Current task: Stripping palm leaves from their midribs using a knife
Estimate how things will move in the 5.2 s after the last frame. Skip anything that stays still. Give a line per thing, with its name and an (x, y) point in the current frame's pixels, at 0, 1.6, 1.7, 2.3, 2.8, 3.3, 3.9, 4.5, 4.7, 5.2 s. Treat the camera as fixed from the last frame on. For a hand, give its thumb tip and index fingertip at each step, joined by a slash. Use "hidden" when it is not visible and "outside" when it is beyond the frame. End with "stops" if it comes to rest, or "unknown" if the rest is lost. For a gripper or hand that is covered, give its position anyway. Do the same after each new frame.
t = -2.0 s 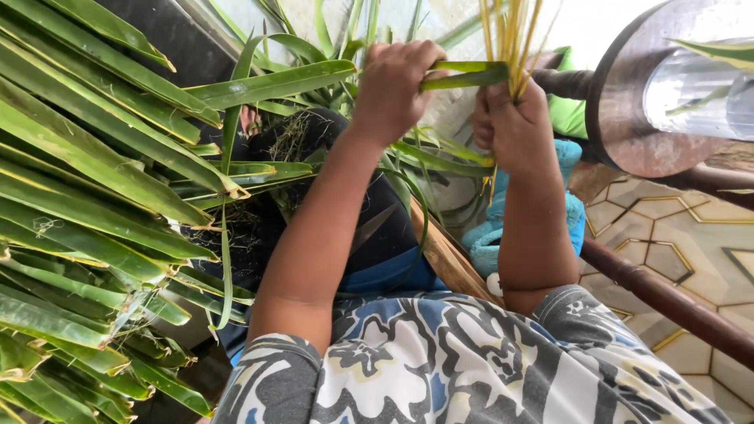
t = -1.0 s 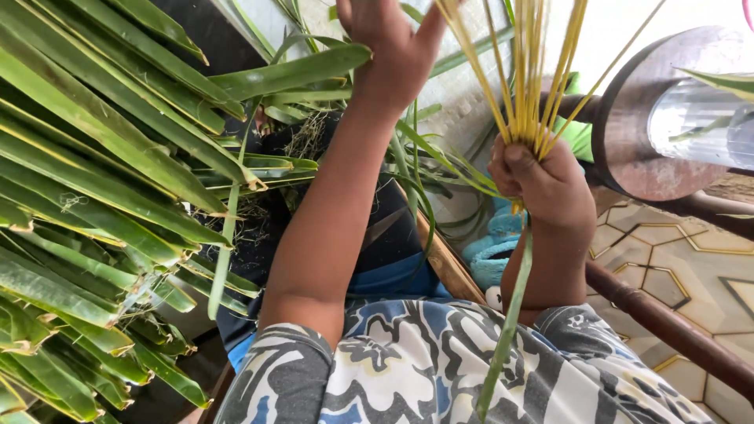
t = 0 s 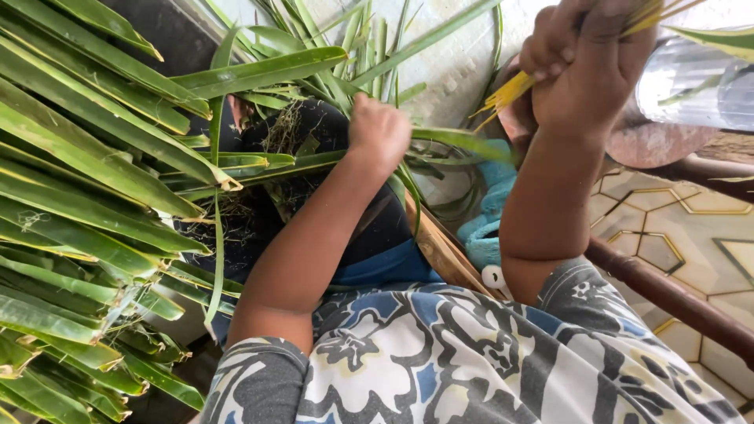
bundle of yellow palm midribs: (613, 29) (411, 30) (429, 35) (465, 50) (462, 46) (496, 37) (465, 74) (391, 51) (411, 53) (445, 18)
left hand: (393, 133)/(388, 141) (445, 29)/(463, 30) (458, 50)/(471, 44) (457, 112)/(451, 130) (443, 127)/(444, 145) (464, 132)/(449, 104) (353, 185)/(359, 174) (352, 176)/(360, 168) (351, 171)/(360, 165) (350, 167)/(355, 158)
right hand: outside/(584, 29) (449, 71)/(404, 72) (448, 69)/(428, 73) (511, 35)/(444, 34) (461, 65)/(428, 69) (476, 67)/(466, 71) (446, 130)/(444, 133) (420, 142)/(420, 149) (425, 130)/(427, 137) (434, 60)/(430, 67)

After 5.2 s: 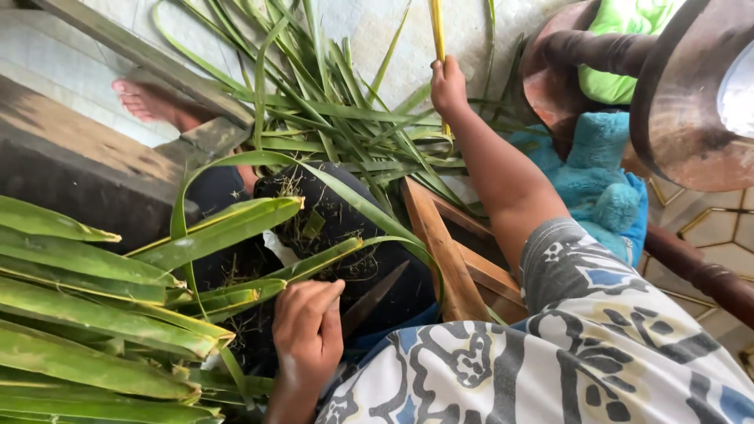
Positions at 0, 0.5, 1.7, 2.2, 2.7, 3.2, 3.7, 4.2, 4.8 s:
bundle of yellow palm midribs: (437, 29) (449, 25) (345, 190) stops
long-bladed knife: (371, 299) (371, 299) (371, 299) (337, 323) (324, 361) outside outside outside outside
left hand: (336, 296)/(341, 283) (336, 292)/(344, 280) (299, 356)/(297, 344) (303, 387)/(289, 365) outside outside outside outside outside
right hand: (438, 62)/(435, 71) (442, 64)/(438, 72) (432, 74)/(440, 51) (430, 146)/(427, 141) (404, 276)/(405, 261) outside outside outside outside

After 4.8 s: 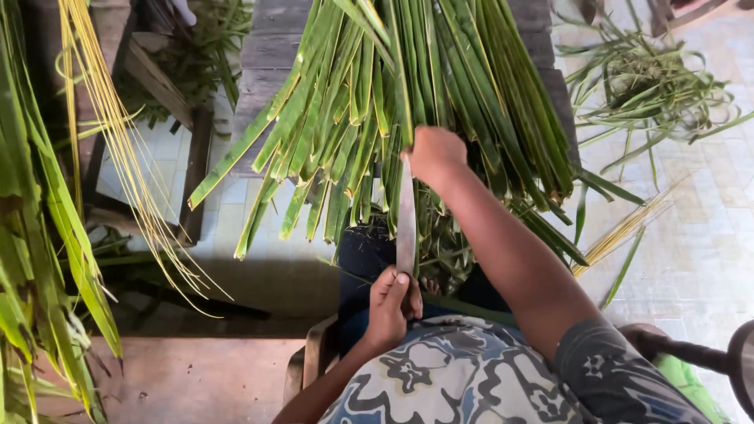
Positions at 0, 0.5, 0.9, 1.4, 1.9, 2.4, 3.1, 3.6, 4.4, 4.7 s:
long-bladed knife: (405, 226) (416, 214) (515, 196) (558, 193) (563, 203) (580, 195) (579, 223) (593, 186) (579, 162) (586, 162)
long green palm leaflet: (401, 71) (494, 73) (557, 76) (496, 70) (520, 73) (526, 114) (547, 137) (573, 136) (559, 131) (548, 127)
left hand: (404, 274)/(409, 293) (419, 272)/(428, 272) (496, 234)/(489, 211) (544, 223)/(541, 224) (549, 220)/(555, 186) (557, 219)/(568, 191) (557, 226)/(586, 207) (563, 214)/(576, 183) (559, 194)/(570, 165) (558, 195)/(570, 167)
right hand: (401, 152)/(420, 156) (526, 155)/(523, 156) (584, 190)/(553, 202) (557, 204)/(545, 205) (564, 200)/(550, 195) (595, 194)/(574, 202) (601, 214)/(611, 242) (601, 207)/(580, 236) (587, 218)/(572, 228) (595, 216)/(580, 197)

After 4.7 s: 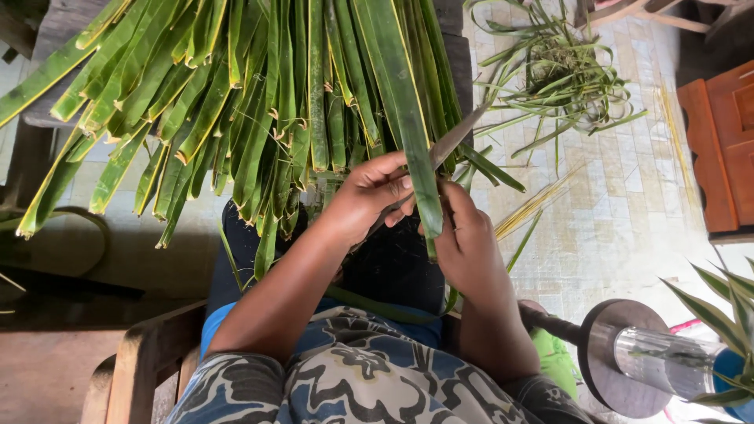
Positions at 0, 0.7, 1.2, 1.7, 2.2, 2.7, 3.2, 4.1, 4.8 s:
long-bladed knife: (450, 141) (442, 127) (439, 130) (423, 123) (418, 124) (421, 135) (404, 129) (409, 135) (398, 115)
long green palm leaflet: (398, 94) (406, 105) (402, 115) (393, 121) (385, 130) (391, 139) (379, 140) (375, 125) (375, 142)
left hand: (412, 178)/(426, 146) (409, 166)/(421, 130) (408, 169)/(418, 136) (397, 166)/(406, 135) (391, 167)/(398, 134) (392, 173)/(399, 141) (378, 168)/(383, 136) (389, 173)/(392, 142) (372, 159)/(382, 128)
right hand: (438, 205)/(427, 181) (433, 213)/(423, 197) (434, 208)/(423, 202) (428, 216)/(419, 215) (420, 216)/(413, 216) (417, 199)/(402, 198) (399, 196)/(399, 184) (406, 197)/(405, 190) (399, 201)/(395, 205)

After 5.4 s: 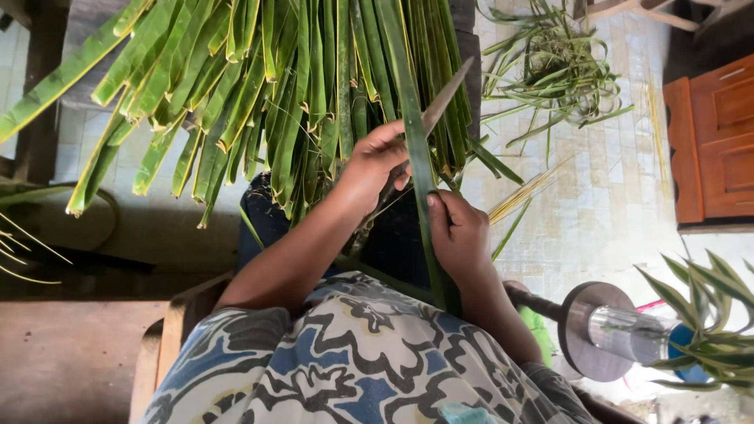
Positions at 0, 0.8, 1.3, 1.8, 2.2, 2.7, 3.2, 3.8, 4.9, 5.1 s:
long-bladed knife: (436, 108) (447, 107) (454, 108) (467, 104) (476, 103) (468, 101) (439, 68) (432, 47) (474, 148) (470, 146)
long green palm leaflet: (412, 124) (419, 120) (430, 117) (443, 115) (449, 114) (441, 117) (415, 90) (408, 59) (454, 129) (450, 129)
left hand: (405, 149)/(414, 121) (418, 144)/(429, 118) (423, 150)/(433, 121) (440, 144)/(453, 120) (442, 143)/(453, 118) (439, 138)/(449, 116) (417, 117)/(426, 92) (408, 101)/(413, 72) (441, 169)/(457, 129) (438, 169)/(456, 133)
right hand: (433, 200)/(430, 200) (442, 198)/(437, 197) (457, 203)/(448, 199) (460, 201)/(451, 202) (474, 200)/(461, 194) (467, 207)/(462, 193) (475, 233)/(460, 216) (469, 247)/(467, 240) (465, 169)/(456, 160) (462, 169)/(455, 161)

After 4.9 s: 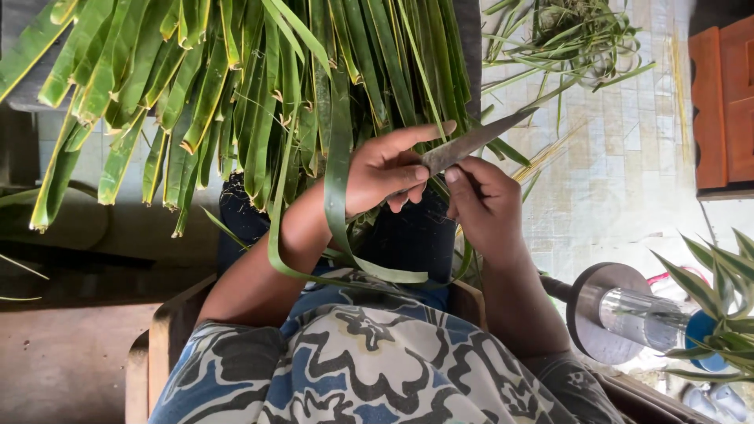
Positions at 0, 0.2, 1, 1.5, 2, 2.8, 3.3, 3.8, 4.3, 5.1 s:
long-bladed knife: (462, 146) (458, 144) (419, 83) (410, 75) (417, 85) (390, 52) (352, 42) (456, 149) (441, 117) (376, 81)
long green palm leaflet: (438, 124) (434, 124) (401, 94) (393, 91) (399, 93) (383, 93) (396, 87) (440, 132) (433, 127) (470, 125)
left hand: (426, 172)/(442, 124) (423, 172)/(441, 128) (391, 128)/(402, 87) (386, 124)/(394, 82) (390, 131)/(399, 92) (375, 103)/(379, 68) (351, 88)/(355, 59) (429, 179)/(445, 143) (412, 155)/(428, 113) (371, 118)/(376, 73)
right hand: (453, 171)/(444, 158) (449, 171)/(441, 161) (439, 205)/(434, 183) (444, 227)/(436, 208) (441, 212)/(441, 198) (448, 235)/(449, 229) (467, 228)/(465, 223) (455, 192)/(456, 185) (456, 207)/(456, 200) (491, 204)/(484, 197)

